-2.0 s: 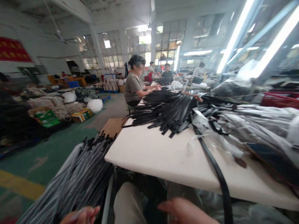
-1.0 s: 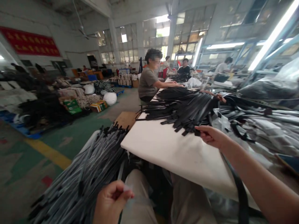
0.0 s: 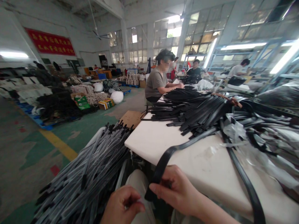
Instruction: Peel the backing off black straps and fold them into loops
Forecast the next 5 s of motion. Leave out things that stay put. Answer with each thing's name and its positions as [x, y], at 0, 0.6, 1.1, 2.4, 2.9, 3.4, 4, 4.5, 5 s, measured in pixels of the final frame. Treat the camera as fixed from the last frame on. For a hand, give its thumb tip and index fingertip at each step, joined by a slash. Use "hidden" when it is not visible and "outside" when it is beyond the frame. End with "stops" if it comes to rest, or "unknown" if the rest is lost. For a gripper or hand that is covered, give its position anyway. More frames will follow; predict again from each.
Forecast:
black strap: [177, 147] [179, 151] hidden hidden hidden hidden [140, 180] [202, 157] [199, 161]
translucent plastic sleeve: [140, 203] [147, 207] outside hidden hidden hidden hidden [188, 172] [197, 173]
left hand: [143, 203]/[139, 207] [141, 196]/[142, 203] [57, 174]/[21, 108] unknown
right hand: [149, 190]/[161, 198] [156, 184]/[161, 192] unknown

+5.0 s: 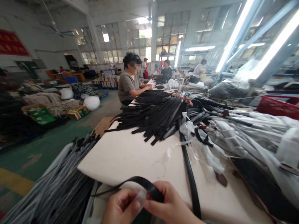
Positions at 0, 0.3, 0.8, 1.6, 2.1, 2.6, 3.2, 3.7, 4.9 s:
black strap: [143, 182] [149, 170] [147, 178] [123, 212] [124, 215] [128, 212] [133, 216] [127, 214] [125, 213]
translucent plastic sleeve: [140, 197] [143, 211] outside outside outside outside outside hidden outside
left hand: [141, 201]/[141, 198] [144, 206]/[135, 216] outside outside outside outside outside outside outside
right hand: [142, 204]/[147, 205] [163, 175]/[156, 189] [143, 209]/[132, 211] outside outside outside outside outside outside

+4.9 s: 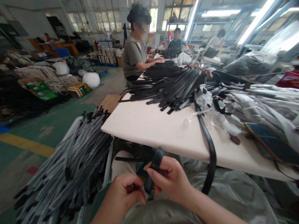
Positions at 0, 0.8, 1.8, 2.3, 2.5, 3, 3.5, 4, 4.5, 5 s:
black strap: [159, 154] [165, 158] [138, 184] [165, 173] [158, 177] [153, 167] [146, 144] [161, 139] [166, 142] [167, 143]
translucent plastic sleeve: [144, 192] hidden [127, 187] [82, 204] [103, 201] [137, 176] [137, 163] [142, 176] [146, 174] [146, 174]
left hand: [140, 200]/[143, 198] [156, 187]/[152, 163] [117, 141]/[108, 143] unknown
right hand: [146, 171]/[145, 175] [152, 169]/[150, 174] outside/[141, 223] [167, 179]/[163, 187] [155, 172]/[152, 181] [145, 166]/[147, 172] [144, 156]/[145, 162] [155, 146]/[151, 148] [156, 149]/[153, 149] [156, 151]/[154, 152]

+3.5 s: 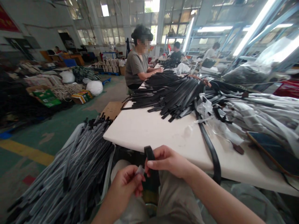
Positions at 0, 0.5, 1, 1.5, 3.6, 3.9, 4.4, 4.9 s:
black strap: [149, 152] [164, 148] [168, 151] [169, 153] [161, 128] [165, 132] [162, 142] [163, 147]
translucent plastic sleeve: [140, 172] [145, 187] [148, 185] [148, 185] [119, 181] [134, 191] [133, 209] [132, 215]
left hand: [147, 174]/[143, 181] [149, 182]/[143, 191] [152, 184]/[147, 182] [149, 186]/[143, 180] [128, 173]/[125, 171] [141, 179]/[139, 175] [142, 185]/[138, 188] [144, 188]/[138, 194]
right hand: [147, 165]/[148, 172] [158, 155]/[154, 157] [159, 158]/[156, 158] [159, 161]/[157, 161] [196, 81]/[198, 89] [161, 152]/[159, 163] [147, 166]/[145, 176] [156, 153]/[148, 159]

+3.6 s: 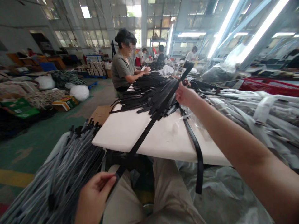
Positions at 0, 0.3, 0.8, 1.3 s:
black strap: [149, 128] [154, 131] [151, 141] [152, 145]
translucent plastic sleeve: [111, 185] [128, 192] [127, 210] [126, 216]
left hand: [120, 176]/[117, 175] [133, 179]/[132, 177] [134, 185]/[131, 189] [136, 187]/[132, 194]
right hand: [176, 83]/[177, 90] [150, 150]/[150, 161] [137, 165]/[137, 176] [146, 151]/[139, 159]

